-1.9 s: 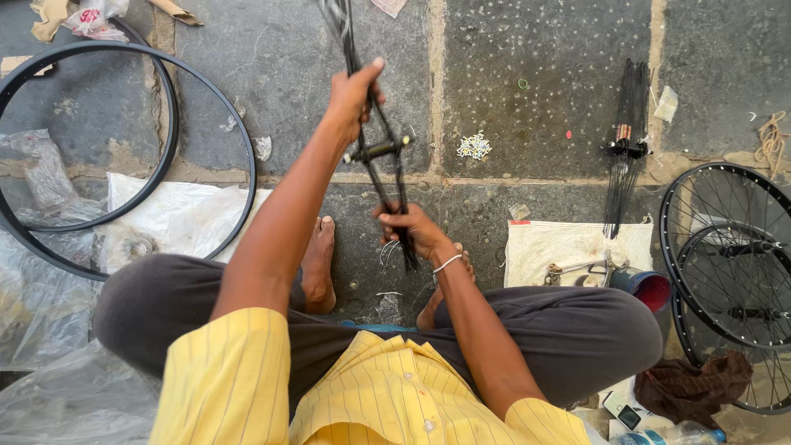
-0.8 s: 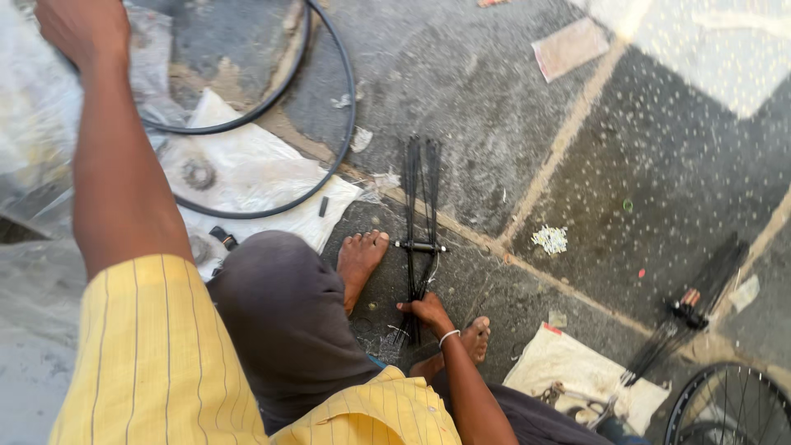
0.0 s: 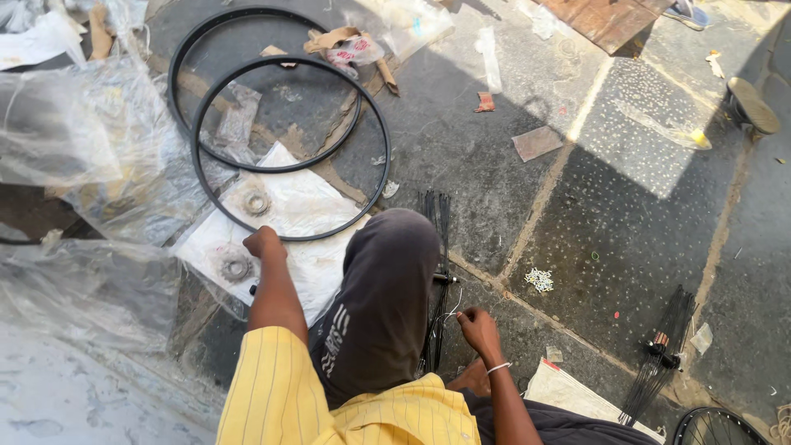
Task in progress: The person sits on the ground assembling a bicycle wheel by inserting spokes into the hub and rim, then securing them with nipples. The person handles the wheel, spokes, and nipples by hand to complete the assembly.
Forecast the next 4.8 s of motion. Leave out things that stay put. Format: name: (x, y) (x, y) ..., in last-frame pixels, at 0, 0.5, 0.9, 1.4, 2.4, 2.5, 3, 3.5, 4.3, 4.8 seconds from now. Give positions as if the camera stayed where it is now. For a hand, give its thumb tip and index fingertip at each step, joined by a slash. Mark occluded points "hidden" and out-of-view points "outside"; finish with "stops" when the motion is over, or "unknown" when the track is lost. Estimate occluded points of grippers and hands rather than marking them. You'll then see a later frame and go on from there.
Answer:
black wheel hub with spokes: (441, 278) (441, 278) (441, 278) (441, 278) (441, 278) (441, 278) (441, 278) (412, 315) (441, 311) (525, 264)
black bicycle rim: (290, 148) (291, 136) (297, 102) (515, 139) (585, 127) (585, 131) (524, 206) (374, 174) (364, 144) (453, 177)
white string tie: (454, 305) (454, 305) (454, 305) (454, 305) (454, 305) (454, 305) (454, 305) (442, 345) (452, 371) (528, 345)
left hand: (264, 231)/(255, 239) (240, 195)/(249, 214) (258, 100)/(278, 116) (576, 80)/(556, 96) (623, 161)/(606, 135) (622, 162)/(606, 137) (560, 169)/(547, 161) (341, 137)/(342, 145) (336, 172)/(343, 181) (514, 282)/(564, 256)
right hand: (460, 312)/(465, 315) (467, 310)/(473, 312) (461, 301)/(467, 302) (511, 243)/(550, 220) (540, 307)/(544, 306) (526, 310)/(529, 310) (465, 327)/(476, 324) (421, 360)/(435, 361) (453, 351)/(455, 352) (541, 337)/(537, 326)

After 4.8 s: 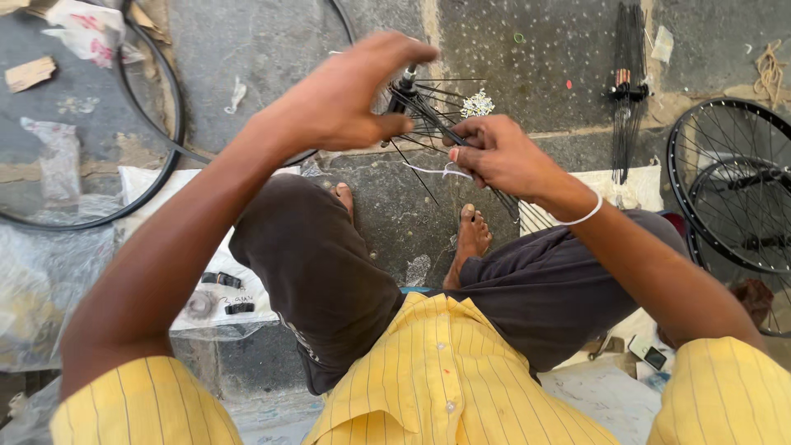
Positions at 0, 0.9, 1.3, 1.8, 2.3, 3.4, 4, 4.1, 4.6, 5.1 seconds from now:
black wheel hub with spokes: (402, 94) (359, 72) (409, 90) (417, 81) (412, 60) (420, 91) (415, 87) (418, 90) (416, 99) (437, 89)
white string tie: (439, 171) (379, 224) stops
left hand: (388, 121)/(415, 59) outside outside/(371, 1) outside outside outside/(422, 3) outside outside outside outside
right hand: (449, 155)/(445, 146) (458, 108)/(466, 95) (430, 67)/(436, 51) (460, 117)/(456, 97) (478, 86)/(473, 75) (419, 91)/(422, 82) (445, 50)/(437, 49) (442, 53)/(428, 58) (445, 50)/(423, 84) (551, 21)/(519, 53)

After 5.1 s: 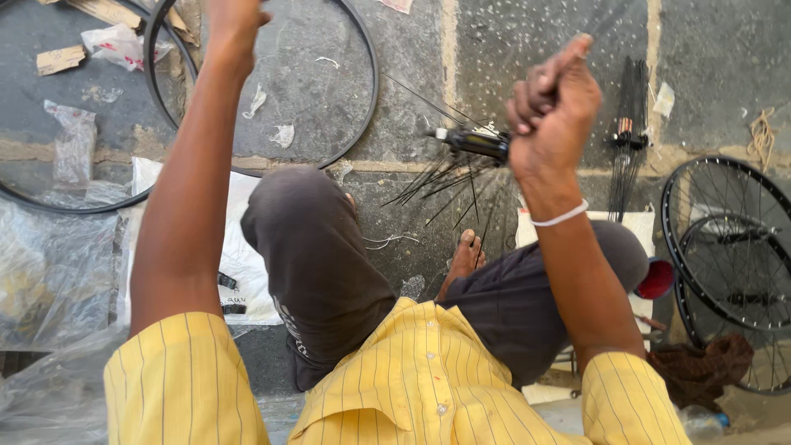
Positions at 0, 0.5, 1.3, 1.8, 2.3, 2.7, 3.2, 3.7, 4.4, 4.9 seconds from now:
black wheel hub with spokes: (477, 142) (520, 151) (453, 156) (450, 156) (446, 157) (444, 159) (443, 164) (432, 179) (427, 183) (434, 177)
black bicycle rim: (262, 72) (242, 61) (361, 55) outside (367, 75) (383, 61) (381, 62) (414, 93) (419, 108) (436, 107)
left hand: outside (210, 144)/(210, 157) (371, 22)/(351, 36) (407, 114)/(384, 103) (394, 38)/(370, 48) (407, 26)/(383, 39) (407, 29)/(385, 40) (430, 86)/(397, 57) (442, 150)/(415, 130) (416, 116)/(428, 99)
right hand: (587, 56)/(551, 85) (629, 77)/(592, 114) (493, 75)/(475, 110) (488, 75)/(470, 112) (479, 73)/(465, 110) (471, 77)/(458, 112) (468, 83)/(456, 120) (433, 104)/(430, 139) (423, 117)/(404, 137) (502, 63)/(488, 87)

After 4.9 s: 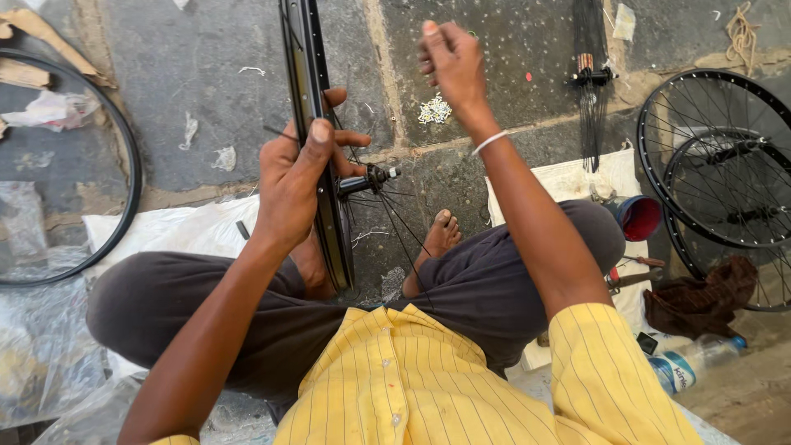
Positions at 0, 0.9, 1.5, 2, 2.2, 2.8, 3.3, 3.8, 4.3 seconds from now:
black wheel hub with spokes: (360, 183) (363, 96) (362, 95) (361, 92) (355, 98) (326, 165) (327, 168) (328, 166) (330, 162)
black bicycle rim: (316, 130) (354, 47) (347, 51) (347, 54) (340, 59) (351, 123) stops
small silver spoke nipple: hidden hidden hidden hidden hidden (372, 2) (386, 6) (384, 9) (398, 16)
left hand: (322, 128)/(342, 102) (362, 126)/(373, 110) (358, 123)/(363, 94) (355, 121)/(376, 120) (353, 123)/(375, 119) (394, 139)/(395, 126) (407, 133)/(418, 147) (409, 131)/(424, 140) (414, 135)/(425, 156)
right hand: (433, 37)/(425, 64) (445, 101)/(449, 101) (487, 75)/(480, 78) (464, 102)/(463, 96) (460, 81)/(461, 82) outside (397, 4)/outside (393, 5)/outside (387, 20)/(423, 9)

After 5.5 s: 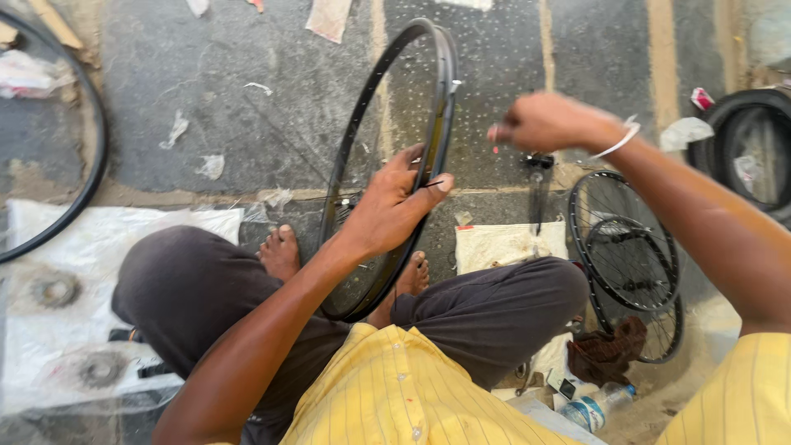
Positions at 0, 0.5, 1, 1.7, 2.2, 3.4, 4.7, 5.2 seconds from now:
black wheel hub with spokes: (351, 203) (337, 206) (334, 204) (341, 204) (345, 203) (335, 208) (357, 150) (355, 153)
black bicycle rim: (387, 169) (368, 172) (359, 168) (360, 172) (364, 170) (364, 171) (362, 151) (373, 148)
small silver spoke nipple: (456, 84) (436, 66) (435, 60) (441, 63) (443, 65) (435, 69) hidden hidden
small silver spoke nipple: hidden (455, 157) (430, 163) (439, 167) (450, 161) (426, 169) (357, 67) (359, 74)
left hand: (445, 184)/(437, 199) (442, 172)/(444, 182) (443, 167)/(438, 197) (444, 171)/(443, 190) (445, 169)/(454, 181) (439, 176)/(437, 190) (361, 217)/(342, 194) (367, 217)/(345, 197)
right hand: (487, 118)/(513, 139) (468, 161)/(458, 148) (440, 161)/(417, 145) (436, 167)/(472, 156) (441, 170)/(483, 160) (425, 170)/(444, 155) (324, 167)/(334, 156) (324, 175)/(346, 161)

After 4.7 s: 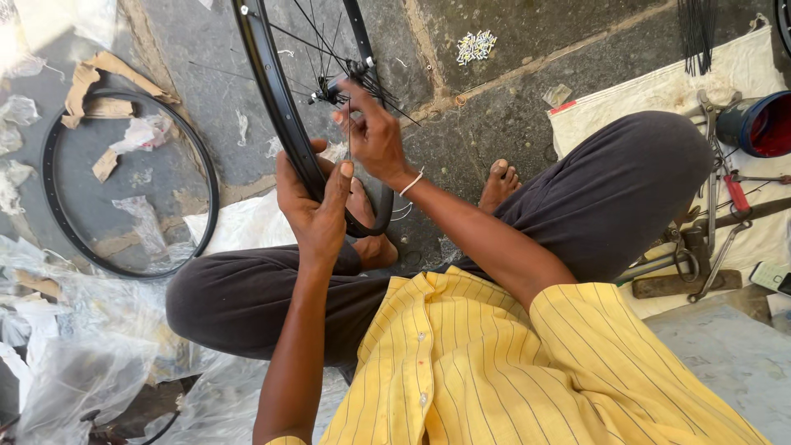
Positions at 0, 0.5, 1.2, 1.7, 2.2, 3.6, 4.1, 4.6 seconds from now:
black wheel hub with spokes: (342, 84) (348, 87) (338, 85) (345, 89) (349, 94) (319, 66) (282, 102) (292, 132)
black bicycle rim: (315, 93) (316, 85) (312, 78) (317, 83) (322, 88) (295, 44) (292, 67) (297, 108)
small silver spoke nipple: (245, 10) (242, 20) (237, 18) (242, 16) (259, 29) (286, 42) outside outside
small silver spoke nipple: hidden hidden hidden hidden hidden hidden outside (269, 114)
left hand: (347, 162)/(322, 146) (343, 162)/(320, 149) (343, 161)/(321, 155) (345, 159)/(323, 154) (353, 150)/(326, 112) (351, 147)/(325, 136) (357, 135)/(327, 111) (373, 125)/(333, 99)
right hand: (341, 113)/(349, 95) (358, 117)/(375, 90) (356, 102)/(364, 109) (370, 115)/(377, 114) (338, 119)/(328, 116) (470, 85)/(468, 70) outside (297, 109)/(253, 108)

